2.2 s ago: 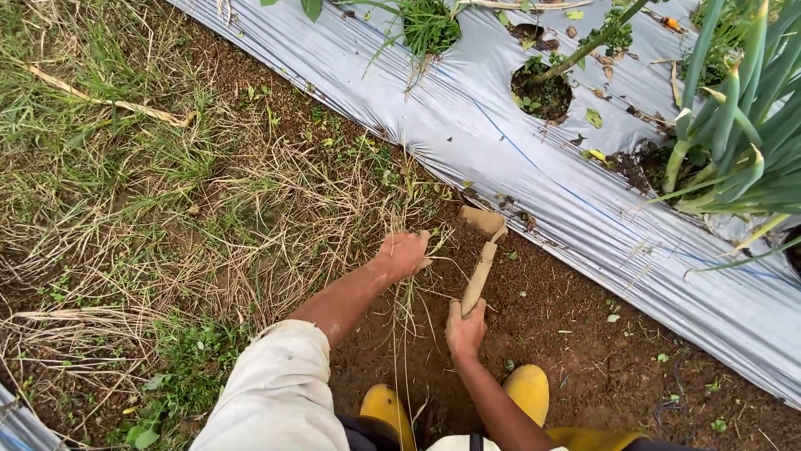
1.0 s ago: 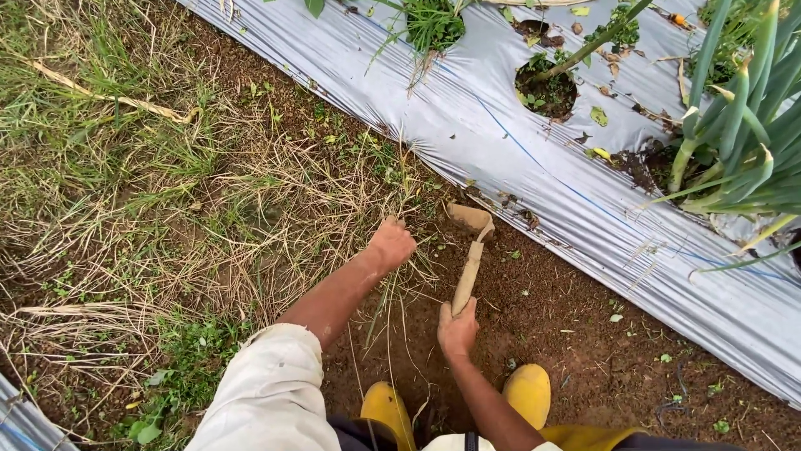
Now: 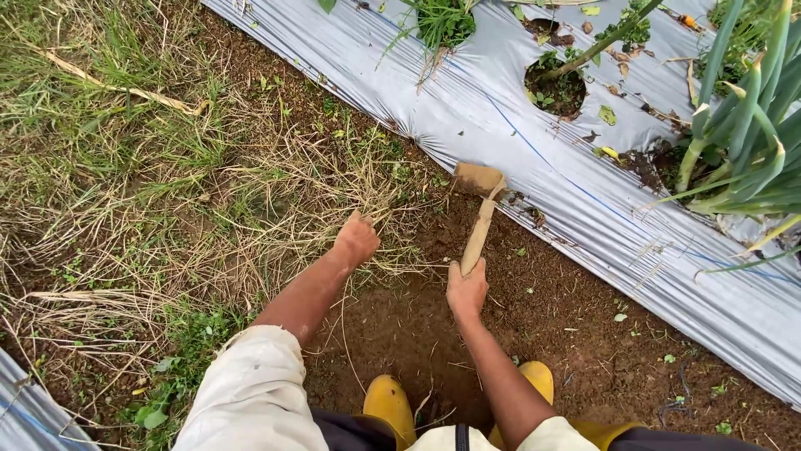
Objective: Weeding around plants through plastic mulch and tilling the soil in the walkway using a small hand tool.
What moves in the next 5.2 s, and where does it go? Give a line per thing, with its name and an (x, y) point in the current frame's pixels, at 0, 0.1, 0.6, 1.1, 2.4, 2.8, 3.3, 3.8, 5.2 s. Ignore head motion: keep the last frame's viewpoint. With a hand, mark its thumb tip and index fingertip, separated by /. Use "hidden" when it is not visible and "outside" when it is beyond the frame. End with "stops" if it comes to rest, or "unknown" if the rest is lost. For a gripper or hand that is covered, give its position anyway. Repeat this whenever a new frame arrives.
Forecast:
small hand hoe with wooden handle: (484, 215) (470, 234) (469, 226) (467, 258) (462, 241) (438, 253) (459, 202) (457, 192) (447, 183)
bunch of dry grass and weeds: (365, 218) (362, 217) (362, 217) (353, 206) stops
left hand: (355, 251)/(356, 249) (354, 248)/(355, 247) (352, 250)/(353, 246) (346, 254)/(345, 239) (365, 225)/(362, 217) (355, 222)/(363, 202) (354, 222)/(359, 216) stops
right hand: (449, 271)/(458, 273) (443, 287)/(452, 288) (445, 281)/(450, 281) (438, 310)/(443, 314) (422, 295)/(432, 295) (418, 306)/(424, 305) (439, 259)/(451, 255) (450, 248)/(461, 245) (443, 240)/(452, 234)

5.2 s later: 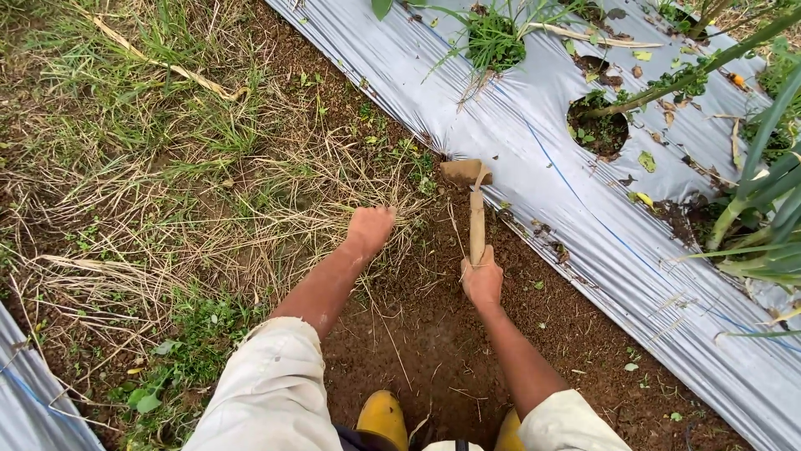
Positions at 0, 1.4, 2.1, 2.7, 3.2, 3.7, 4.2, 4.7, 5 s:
small hand hoe with wooden handle: (477, 205) (472, 185) (449, 171) (454, 195) (469, 196) (448, 277) (443, 281) (462, 275) (430, 290)
left hand: (378, 231)/(384, 224) (375, 229)/(382, 222) (373, 231)/(381, 223) (372, 231)/(381, 222) (376, 233)/(381, 226) (376, 252)/(406, 224) (370, 243)/(388, 228) stops
right hand: (464, 262)/(474, 258) (454, 245)/(465, 242) (450, 227)/(460, 222) (451, 250)/(461, 245) (441, 256)/(449, 255) (415, 326)/(418, 325) (410, 332)/(414, 329) (424, 328)/(428, 327) (402, 345)/(407, 345)

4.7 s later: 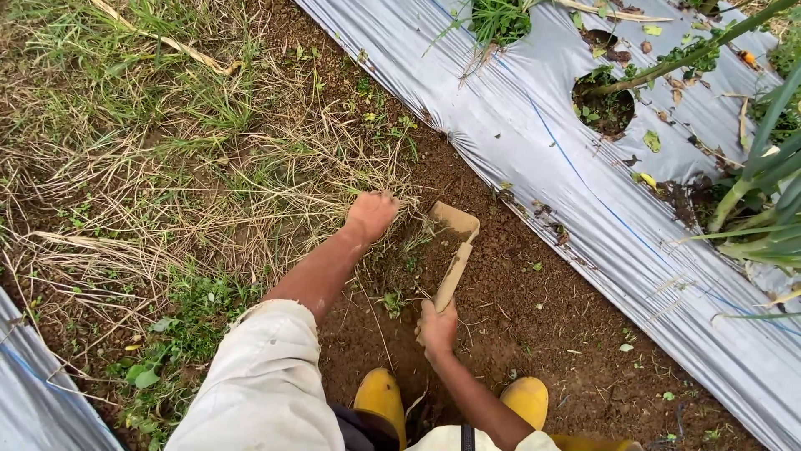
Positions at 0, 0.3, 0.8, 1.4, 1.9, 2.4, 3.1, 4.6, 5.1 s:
small hand hoe with wooden handle: (461, 256) (428, 271) (445, 249) (454, 198) (441, 209) (443, 214) (435, 219) (437, 176) (423, 178)
bunch of dry grass and weeds: (378, 198) (376, 195) (371, 196) (362, 197) (357, 202) (359, 206) (357, 204) (348, 206) (348, 215)
left hand: (374, 222)/(385, 212) (372, 221)/(382, 211) (365, 219)/(379, 208) (357, 219)/(369, 207) (357, 227)/(367, 214) (357, 231)/(365, 219) (358, 228)/(361, 220) (348, 231)/(355, 220) (352, 236)/(359, 230)
right hand: (422, 309)/(426, 308) (400, 325)/(404, 325) (419, 301)/(430, 296) (430, 250)/(440, 248) (419, 258)/(428, 260) (424, 264)/(438, 261) (412, 276)/(429, 271) (417, 232)/(429, 230) (409, 229)/(418, 226)

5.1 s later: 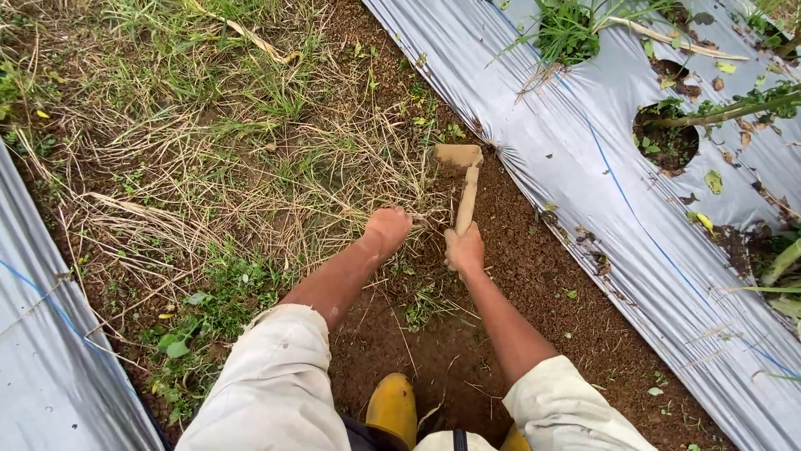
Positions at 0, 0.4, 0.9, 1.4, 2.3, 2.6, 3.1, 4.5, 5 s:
small hand hoe with wooden handle: (471, 185) (460, 241) (508, 205) (514, 188) (464, 220) (471, 230) (446, 278) (440, 264) (443, 277)
bunch of dry grass and weeds: (390, 212) (408, 204) (403, 202) (401, 204) (399, 207) (393, 210) (375, 219) (370, 244) (356, 239)
left hand: (391, 234)/(399, 228) (402, 229)/(429, 215) (392, 231)/(396, 233) (394, 231)/(394, 231) (391, 234)/(390, 233) (383, 238)/(381, 237) (361, 260)/(360, 253) (369, 267)/(389, 262) (346, 258)/(352, 257)
right hand: (449, 234)/(458, 232) (435, 293)/(438, 293) (463, 257)/(473, 259) (469, 237)/(477, 238) (444, 273)/(460, 267) (452, 286)/(468, 280) (420, 331)/(428, 335) (409, 315)/(418, 315) (416, 329)/(422, 329)

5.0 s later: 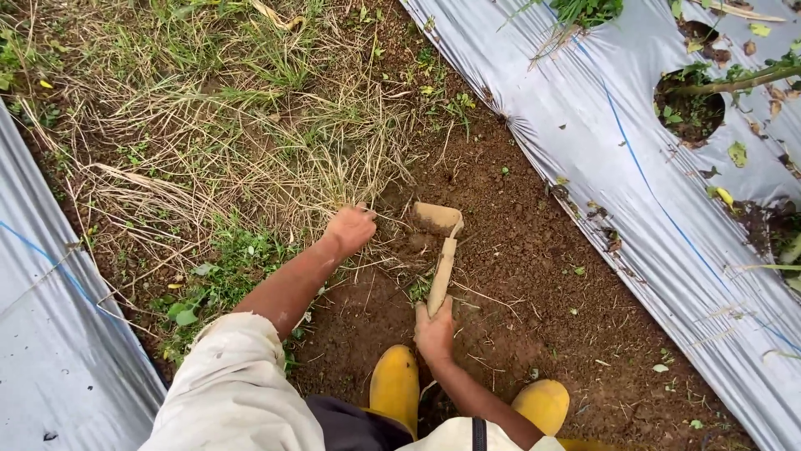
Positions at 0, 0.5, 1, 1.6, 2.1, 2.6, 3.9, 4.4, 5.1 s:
small hand hoe with wooden handle: (448, 252) (458, 214) (453, 241) (454, 291) (407, 275) (463, 213) (419, 269) (437, 243) (443, 245)
bunch of dry grass and weeds: (354, 205) (350, 206) (355, 209) (325, 216) stops
left hand: (350, 232)/(357, 232) (350, 239)/(356, 235) (362, 255)/(371, 237) (416, 303)/(436, 257) (355, 269)/(378, 249) (362, 268)/(366, 248) (353, 263)/(379, 243) (366, 267)/(374, 263) (360, 266)/(373, 264)
right hand: (419, 304)/(426, 304) (434, 268)/(445, 266) (433, 298)/(443, 295) (426, 343)/(434, 343) (384, 331)/(390, 332) (428, 270)/(436, 268) (396, 325)/(406, 325) (417, 293)/(423, 294) (420, 299)/(425, 298)

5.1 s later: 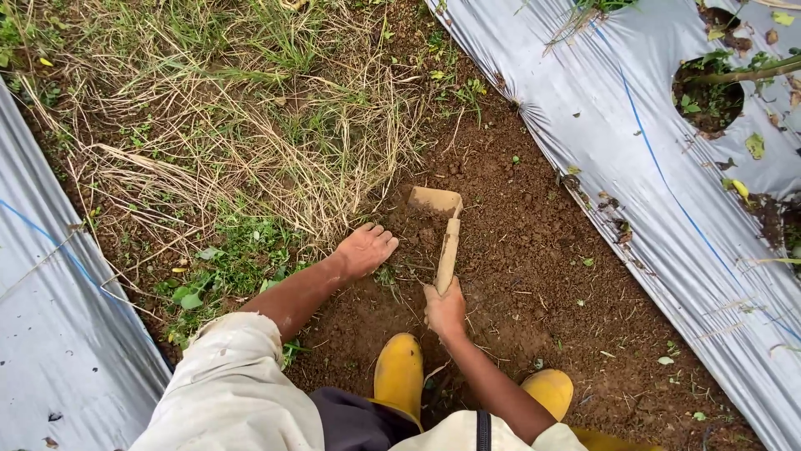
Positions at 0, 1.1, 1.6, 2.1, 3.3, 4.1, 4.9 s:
small hand hoe with wooden handle: (452, 233) (434, 289) (370, 235) (419, 101) (555, 65) (493, 87) (489, 88)
bunch of dry grass and weeds: (338, 203) (338, 203) (315, 190) (320, 168) stops
left hand: (368, 253)/(381, 252) (370, 264)/(403, 253) (329, 234)/(337, 222) (349, 231)/(353, 211) (483, 109)/(480, 96) (416, 133)/(420, 120) (422, 141)/(436, 131)
right hand: (428, 287)/(433, 286) (412, 346)/(430, 333) (370, 298)/(381, 289) (440, 178)/(450, 169) (529, 128)/(549, 137) (494, 144)/(509, 141) (496, 144)/(509, 140)

